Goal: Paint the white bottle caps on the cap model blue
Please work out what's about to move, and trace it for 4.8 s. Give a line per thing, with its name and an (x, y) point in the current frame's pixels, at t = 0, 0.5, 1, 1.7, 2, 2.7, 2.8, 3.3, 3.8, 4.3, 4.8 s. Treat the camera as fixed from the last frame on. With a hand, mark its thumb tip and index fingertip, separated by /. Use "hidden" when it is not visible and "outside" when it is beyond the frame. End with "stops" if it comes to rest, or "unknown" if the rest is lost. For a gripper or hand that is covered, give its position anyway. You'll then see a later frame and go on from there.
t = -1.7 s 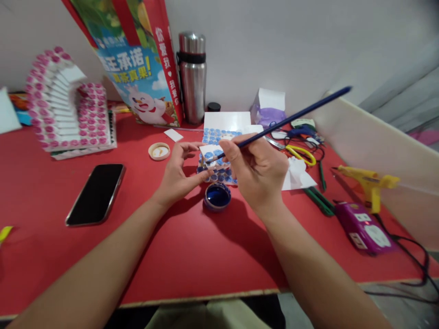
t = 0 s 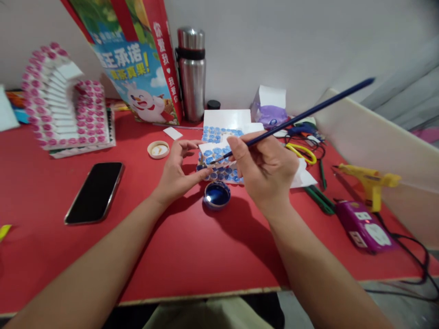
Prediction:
long dark blue paintbrush: (289, 122) (289, 121) (288, 122) (287, 120) (294, 120) (285, 123) (287, 124) (288, 121) (303, 123) (291, 122) (285, 131)

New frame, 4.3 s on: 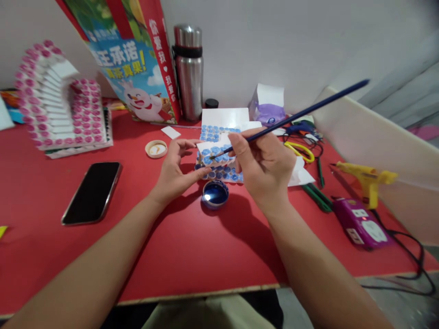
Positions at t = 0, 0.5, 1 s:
long dark blue paintbrush: (288, 120) (282, 129) (281, 128)
right hand: (229, 135)/(231, 145) (219, 142)/(220, 151) (214, 146)/(216, 154)

